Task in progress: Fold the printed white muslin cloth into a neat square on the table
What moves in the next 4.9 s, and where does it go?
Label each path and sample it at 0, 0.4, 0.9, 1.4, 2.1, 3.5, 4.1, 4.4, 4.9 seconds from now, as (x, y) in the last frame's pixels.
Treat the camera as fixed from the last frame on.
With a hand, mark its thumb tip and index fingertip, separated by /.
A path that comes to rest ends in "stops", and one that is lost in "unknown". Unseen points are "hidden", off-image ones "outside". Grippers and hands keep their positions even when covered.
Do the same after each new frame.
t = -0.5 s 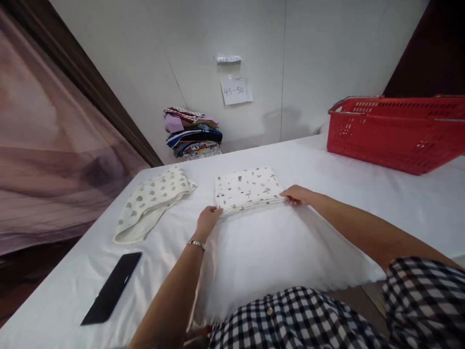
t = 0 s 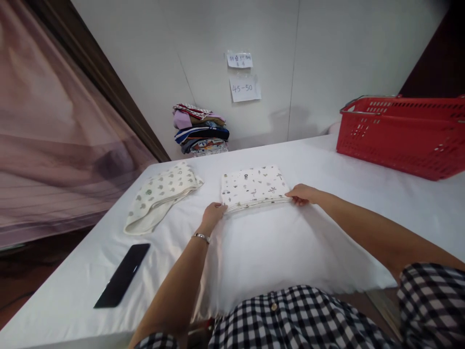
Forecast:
left hand: (226, 206)/(222, 206) (226, 208)/(224, 211) (227, 198)/(221, 189) (240, 196)/(233, 189) (240, 183)/(232, 177) (240, 183)/(232, 177) (239, 179)/(232, 176) (245, 198)/(242, 190) (245, 205)/(244, 196)
right hand: (285, 196)/(291, 198) (283, 197)/(291, 196) (281, 185)/(283, 180) (268, 190)/(268, 184) (261, 179)/(264, 171) (261, 176)/(264, 169) (265, 184)/(265, 178) (268, 199)/(267, 191) (272, 199)/(266, 194)

